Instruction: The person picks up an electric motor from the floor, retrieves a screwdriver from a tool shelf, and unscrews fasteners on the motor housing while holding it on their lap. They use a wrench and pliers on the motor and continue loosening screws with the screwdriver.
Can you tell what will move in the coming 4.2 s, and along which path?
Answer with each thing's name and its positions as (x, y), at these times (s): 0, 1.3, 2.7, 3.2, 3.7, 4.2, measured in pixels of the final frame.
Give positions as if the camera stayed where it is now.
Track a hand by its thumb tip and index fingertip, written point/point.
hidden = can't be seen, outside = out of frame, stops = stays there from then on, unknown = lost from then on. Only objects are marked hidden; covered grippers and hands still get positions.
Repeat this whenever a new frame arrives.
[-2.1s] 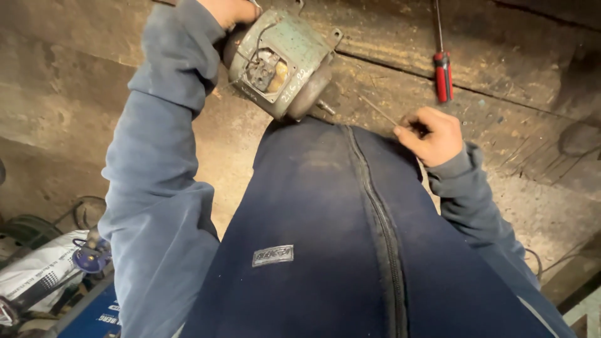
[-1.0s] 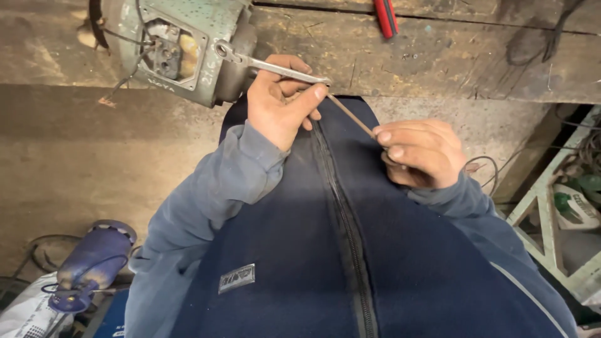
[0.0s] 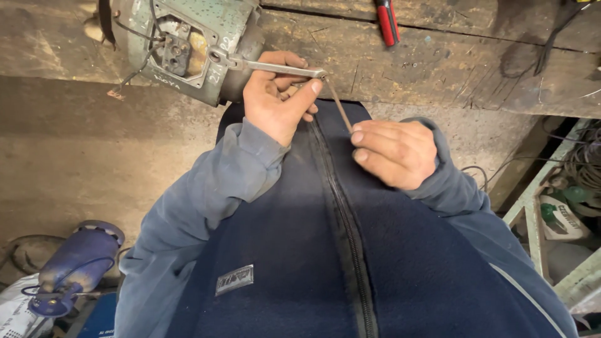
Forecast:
silver combination wrench: (268, 67) (258, 77) (286, 99) (294, 100) (363, 46) hidden
long thin bolt: (341, 108) (338, 104) (351, 105) (390, 67) (372, 79) (352, 99)
left hand: (316, 85)/(299, 63) (312, 73)/(298, 60) (312, 86)/(310, 71) (299, 99)/(303, 90) (318, 69)/(322, 54) (293, 96)/(293, 88)
right hand: (356, 149)/(362, 147) (350, 138)/(363, 139) (358, 121)/(362, 113) (391, 98)/(393, 92) (384, 98)/(386, 90) (373, 104)/(374, 98)

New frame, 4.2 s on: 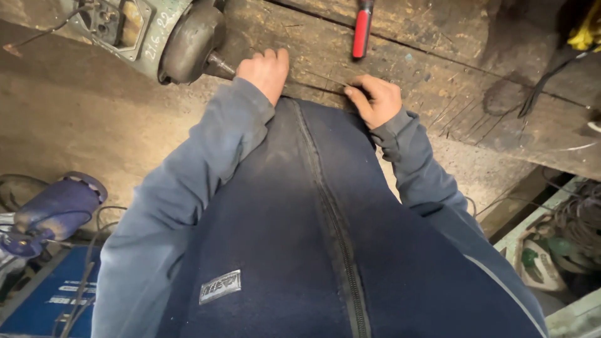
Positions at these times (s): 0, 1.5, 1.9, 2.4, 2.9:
long thin bolt: (331, 81) (330, 92) (329, 95) (328, 102) (317, 100)
left hand: (274, 67)/(275, 58) (295, 96)/(296, 83) (294, 95)/(296, 83) (296, 99)/(299, 89) (287, 91)/(291, 81)
right hand: (350, 89)/(352, 84) (360, 95)/(361, 89) (361, 100)/(358, 92) (356, 105)/(346, 113) (339, 110)/(342, 108)

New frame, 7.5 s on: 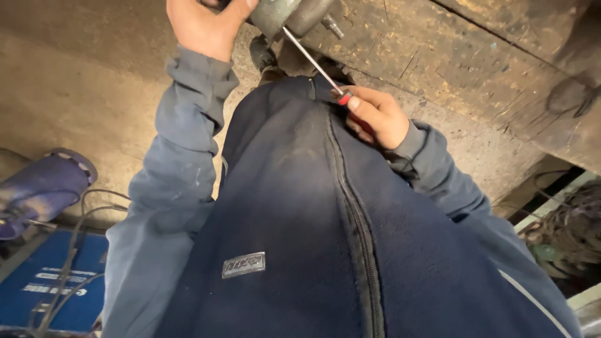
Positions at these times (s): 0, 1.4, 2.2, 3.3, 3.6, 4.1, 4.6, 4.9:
green electric motor: (277, 11) outside outside outside outside outside stops
red-handled screwdriver: (338, 92) (356, 79) (352, 85) (348, 85) (347, 91) (359, 94) (360, 95) (365, 94)
left hand: outside outside outside (264, 13)/outside (264, 17)/outside (253, 7)/outside stops
right hand: (354, 99)/(334, 95) (387, 96)/(361, 98) (383, 103)/(358, 106) (373, 102)/(353, 108) (362, 111)/(357, 98) (388, 113)/(362, 113) (386, 110)/(363, 124) (392, 106)/(364, 104)

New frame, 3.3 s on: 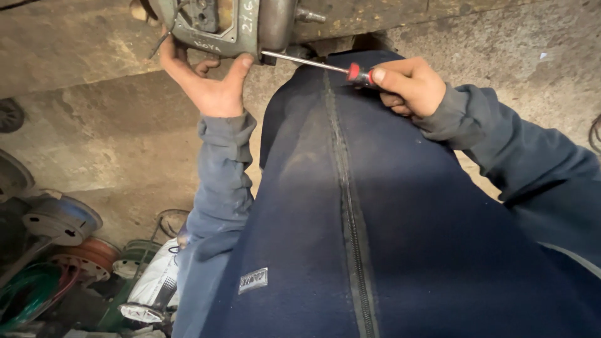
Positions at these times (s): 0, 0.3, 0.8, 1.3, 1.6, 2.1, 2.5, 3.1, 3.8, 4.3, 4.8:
green electric motor: (224, 22) (224, 30) (230, 17) (230, 14) (229, 14) outside outside outside (243, 5) stops
red-handled screwdriver: (346, 71) (346, 78) (357, 75) (360, 75) (360, 73) (358, 74) (365, 82) (373, 94) (369, 59) (354, 69) (362, 76)
left hand: (245, 59)/(170, 34) (247, 62)/(172, 35) (236, 60)/(171, 26) (238, 64)/(176, 33) (236, 62)/(171, 28) (235, 46)/outside (265, 63)/outside (269, 81)/outside (255, 53)/outside (248, 49)/outside (249, 58)/outside
right hand: (378, 74)/(364, 89) (368, 90)/(363, 77) (394, 77)/(373, 89) (393, 75)/(381, 99) (392, 71)/(368, 81) (382, 73)/(355, 72) (377, 85)/(368, 83) (380, 110)/(376, 84) (409, 51)/(397, 36) (385, 66)/(361, 70) (377, 87)/(369, 68)

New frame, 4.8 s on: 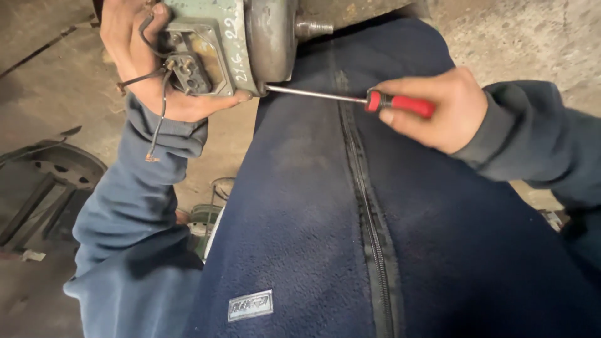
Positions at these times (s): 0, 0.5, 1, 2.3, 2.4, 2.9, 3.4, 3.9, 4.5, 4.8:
green electric motor: (225, 42) (213, 39) (216, 44) (227, 58) (232, 57) (230, 56) (235, 62) (230, 57) (234, 61) (237, 63)
red-handled screwdriver: (366, 100) (360, 84) (361, 91) (367, 99) (371, 98) (367, 97) (372, 103) (367, 101) (371, 92) (374, 98)
left hand: (242, 94)/(160, 14) (232, 84)/outside (238, 90)/(158, 7) (246, 99)/(175, 18) (249, 101)/(178, 20) (242, 93)/(178, 15) (248, 98)/(178, 21) (245, 98)/(169, 16) (246, 96)/(179, 25) (250, 97)/(181, 24)
right hand: (385, 113)/(375, 91) (377, 97)/(356, 70) (376, 104)/(360, 83) (403, 95)/(378, 78) (397, 103)/(376, 92) (395, 116)/(386, 83) (400, 112)/(379, 92) (396, 108)/(367, 85) (414, 97)/(395, 74) (406, 118)/(384, 88)

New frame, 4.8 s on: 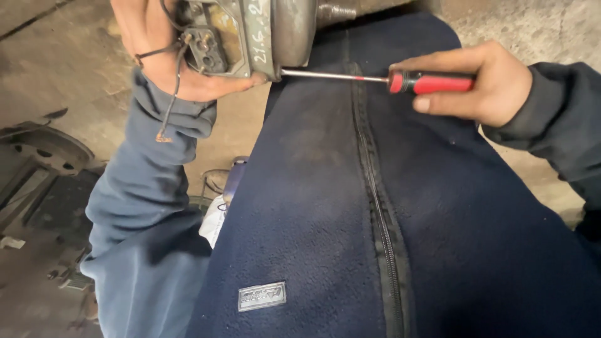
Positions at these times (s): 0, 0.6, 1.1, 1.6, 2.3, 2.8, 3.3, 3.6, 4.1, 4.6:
green electric motor: (242, 34) (241, 30) (242, 31) (245, 30) (253, 30) (250, 30) (256, 34) (246, 32) (257, 42) (321, 15)
red-handled screwdriver: (387, 81) (381, 78) (385, 78) (387, 84) (399, 75) (395, 84) (396, 80) (392, 75) (386, 95) (509, 74)
left hand: (255, 74)/outside (254, 69)/outside (250, 67)/outside (259, 70)/outside (251, 64)/outside (249, 82)/(253, 46) (256, 70)/outside (250, 68)/outside (265, 79)/outside (274, 82)/(242, 57)
right hand: (420, 104)/(398, 70) (407, 86)/(384, 79) (421, 92)/(416, 54) (415, 90)/(396, 74) (403, 96)/(392, 56) (428, 89)/(400, 63) (404, 93)/(397, 61) (445, 73)/(415, 56) (408, 108)/(397, 83) (520, 85)/(517, 89)

